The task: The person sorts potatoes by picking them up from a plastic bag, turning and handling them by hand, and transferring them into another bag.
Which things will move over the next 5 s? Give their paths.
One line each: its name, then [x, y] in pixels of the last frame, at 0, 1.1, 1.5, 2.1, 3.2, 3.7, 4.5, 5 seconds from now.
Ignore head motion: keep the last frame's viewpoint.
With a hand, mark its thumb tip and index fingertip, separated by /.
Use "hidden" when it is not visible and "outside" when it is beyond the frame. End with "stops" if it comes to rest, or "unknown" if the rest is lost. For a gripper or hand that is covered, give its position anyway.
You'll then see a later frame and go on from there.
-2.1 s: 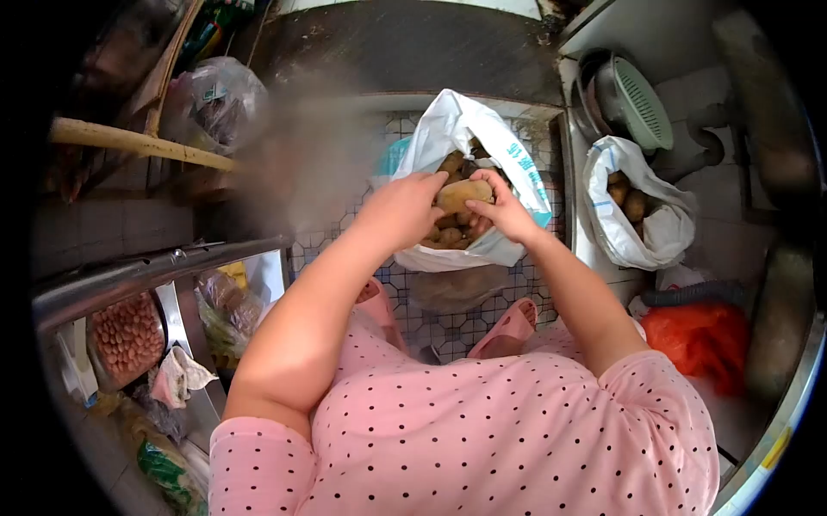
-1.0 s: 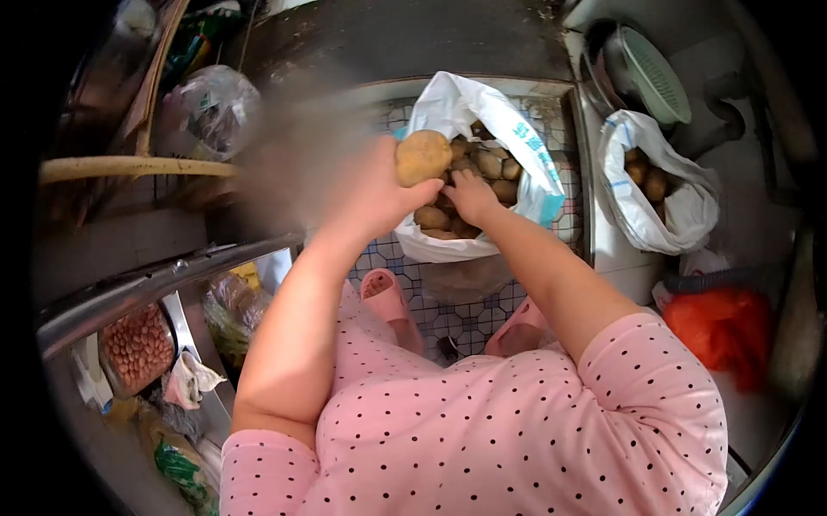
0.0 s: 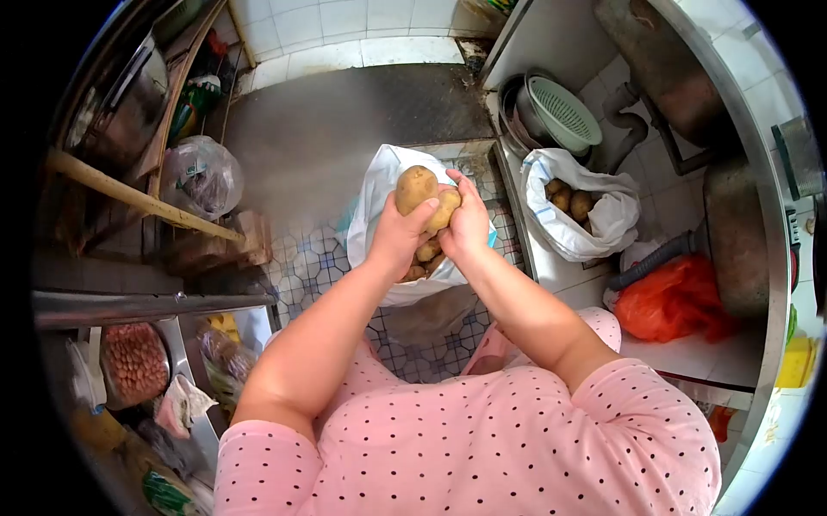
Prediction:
long yellow-brown potato: [415, 190] [493, 196] hidden hidden hidden hidden hidden hidden
yellow-brown potato: [442, 208] [487, 213] hidden hidden hidden hidden hidden hidden
large brown potato: hidden hidden hidden hidden hidden hidden [433, 210] [453, 202]
left hand: [433, 201]/[421, 188] [469, 223]/[463, 188] [478, 236]/[476, 218] [467, 232]/[464, 216] [381, 223]/[375, 208] [374, 222]/[368, 208] [429, 207]/[415, 194] [414, 183]/[416, 186]
right hand: [465, 180]/[449, 170] [519, 178]/[495, 179] [560, 218]/[575, 217] [549, 243]/[559, 212] [373, 278]/[372, 264] [382, 279]/[376, 261] [458, 184]/[435, 188] [486, 184]/[456, 175]

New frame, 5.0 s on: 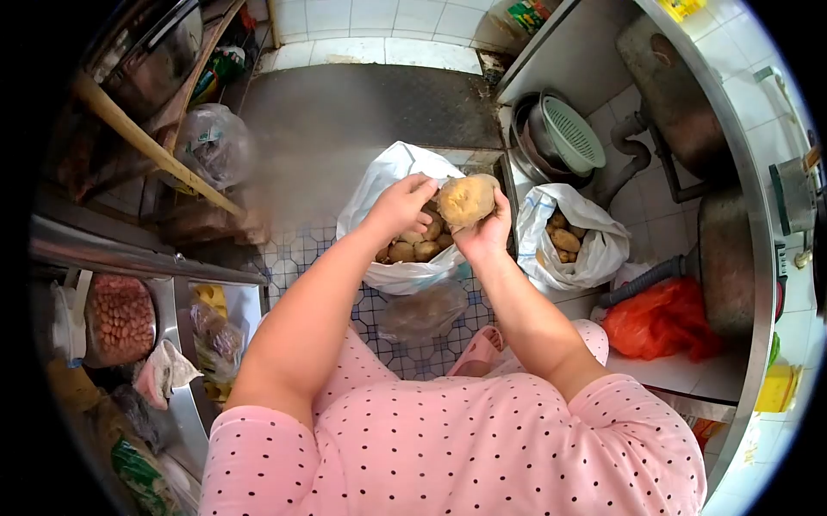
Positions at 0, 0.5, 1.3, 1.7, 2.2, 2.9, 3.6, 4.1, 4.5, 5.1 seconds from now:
large brown potato: [467, 201] [452, 199] [561, 235] [559, 226] [556, 216] stops
small round potato: hidden hidden hidden hidden hidden hidden [457, 198] [458, 198] [470, 178] [470, 180]
oval brown potato: hidden hidden hidden hidden hidden hidden hidden [445, 216] [462, 201] [454, 212]
left hand: [434, 177]/[432, 181] [427, 172]/[434, 172] [456, 212]/[452, 199] [452, 222]/[446, 211] [408, 204]/[401, 196] [399, 209]/[394, 201] [457, 216]/[452, 178] [451, 191]/[455, 177] [445, 182]/[449, 171] [448, 179]/[450, 167]
right hand: [500, 188]/[471, 177] [456, 212]/[464, 179] [560, 233]/[579, 231] [548, 220]/[566, 197] [503, 200]/[504, 192] [420, 243]/[421, 237] [482, 187]/[447, 184] [479, 183]/[443, 181] [449, 209]/[464, 180] [442, 228]/[452, 196]

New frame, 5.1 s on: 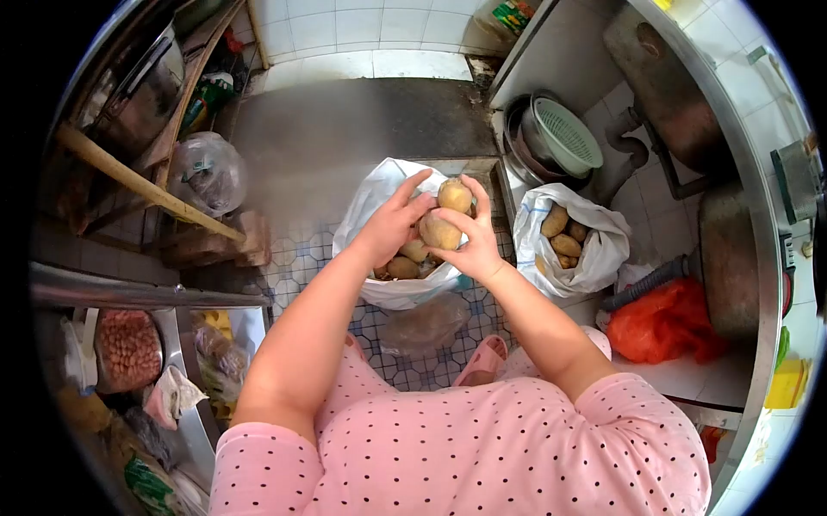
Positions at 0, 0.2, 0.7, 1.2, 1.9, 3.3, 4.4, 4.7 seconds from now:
small round potato: [454, 197] [436, 208] [441, 216] [458, 210] [591, 251] hidden hidden hidden
oval brown potato: [439, 231] [432, 246] [432, 253] [451, 236] [576, 280] [577, 276] hidden hidden
left hand: [430, 199]/[434, 185] [440, 208]/[442, 188] [432, 198]/[445, 197] [418, 225]/[414, 200] [480, 274]/[483, 258] [537, 269]/[536, 266] [539, 254]/[539, 251] [561, 242]/[558, 238]
right hand: [429, 248]/[436, 215] [431, 260]/[424, 233] [427, 269]/[425, 237] [438, 254]/[448, 218] [579, 291]/[586, 261] [575, 263]/[590, 263] [574, 285]/[575, 283] [569, 273]/[576, 274]

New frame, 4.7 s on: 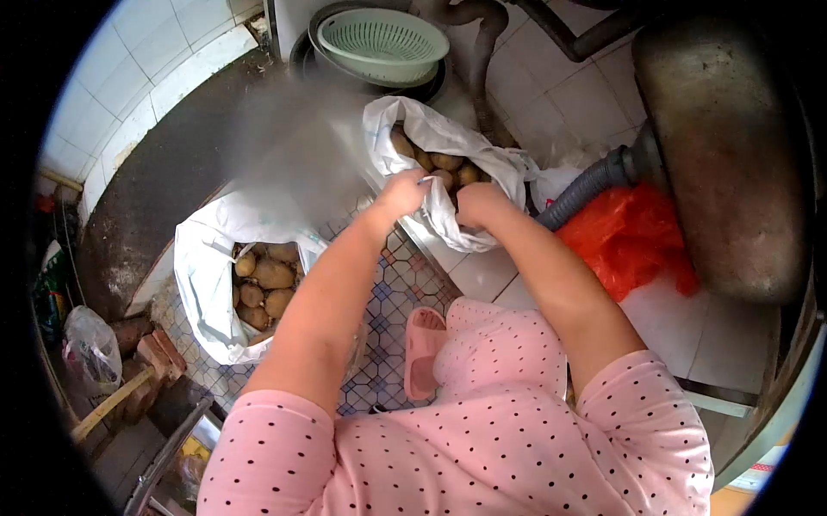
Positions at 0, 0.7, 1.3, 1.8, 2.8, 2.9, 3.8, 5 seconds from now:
round brown potato: hidden hidden hidden [249, 295] [202, 356] [205, 367] [239, 330] [285, 279]
left hand: [428, 185]/[424, 177] [392, 187]/[390, 172] [215, 348]/[200, 321] [173, 379]/[155, 347] [218, 379]/[190, 338] [222, 393]/[198, 354] [212, 321]/[228, 308] [278, 303]/[255, 282]
right hand: [459, 218]/[470, 211] [445, 138]/[461, 108] [294, 237]/[289, 218] [245, 310]/[253, 279] [205, 358]/[195, 332] [201, 359]/[201, 340] [226, 361]/[218, 290] [263, 294]/[269, 277]

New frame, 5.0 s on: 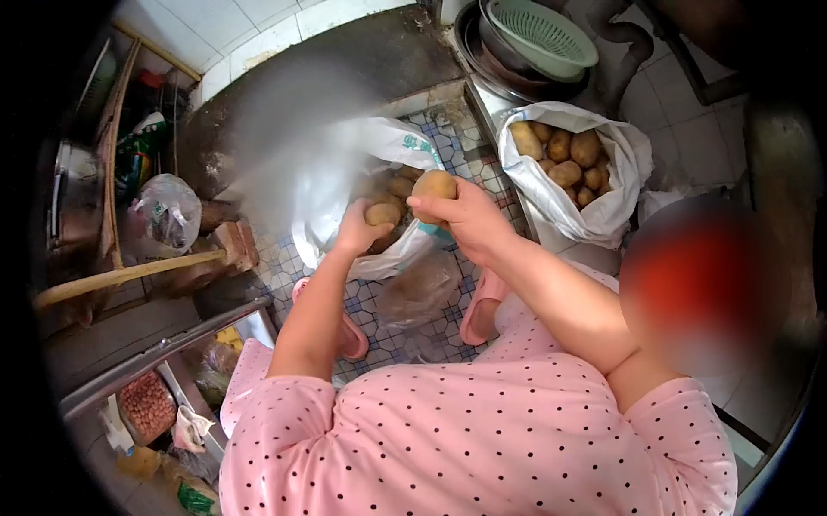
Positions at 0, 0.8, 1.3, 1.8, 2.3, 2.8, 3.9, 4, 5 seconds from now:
round brown potato: [434, 192] [403, 190] [406, 182] [382, 204] [399, 173] [395, 185] [607, 157] [606, 156] [609, 163]
oval tan potato: [382, 214] [375, 209] [375, 207] [357, 217] [367, 201] [335, 202] [564, 174] stops
left hand: [388, 228]/[371, 203] [338, 180]/[352, 167] [352, 199]/[360, 181] [347, 193]/[359, 195] [365, 238]/[350, 187] [344, 211]/[331, 190] [377, 229]/[368, 212] [373, 226]/[366, 212] [344, 212]/[338, 190]
right hand: [415, 194]/[414, 188] [403, 176]/[377, 178] [419, 154]/[372, 181] [379, 186]/[356, 195] [403, 151]/[373, 171] [386, 168]/[370, 173] [581, 195]/[576, 160] [579, 195]/[578, 161] [406, 284]/[399, 251]

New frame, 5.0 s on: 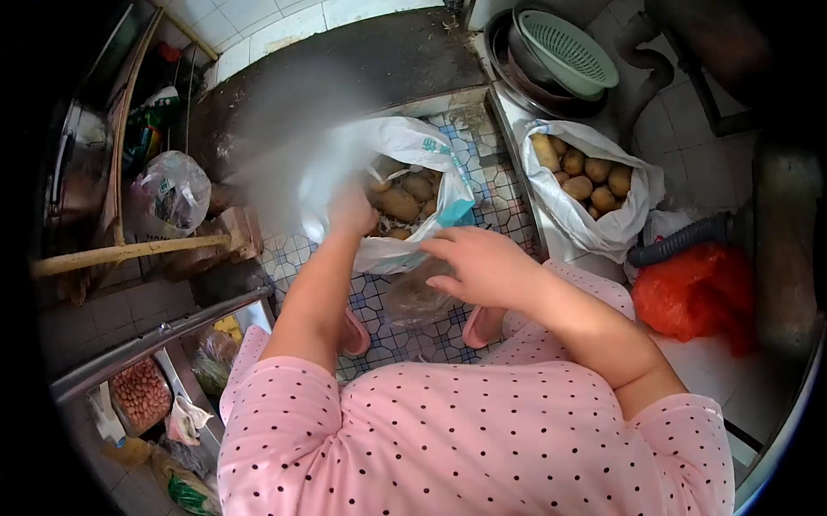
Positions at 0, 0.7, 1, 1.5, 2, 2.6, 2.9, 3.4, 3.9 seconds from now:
pear-shaped yellow potato: hidden [407, 212] [416, 215] [408, 226] [396, 232] [529, 176] [572, 156] stops
left hand: [359, 206]/[356, 184] [382, 217]/[399, 190] [395, 224]/[405, 193] [420, 250]/[393, 197] [410, 253]/[385, 216] [523, 175]/[515, 158] [572, 177]/[568, 163] [367, 198]/[358, 185] [373, 179]/[359, 167]
right hand: [436, 282]/[431, 249] [430, 226]/[433, 172] [419, 231]/[417, 172] [418, 217]/[401, 199] [408, 176]/[391, 183] [493, 174]/[496, 153] [536, 155]/[537, 137] [464, 191]/[461, 173] [465, 179]/[462, 164]

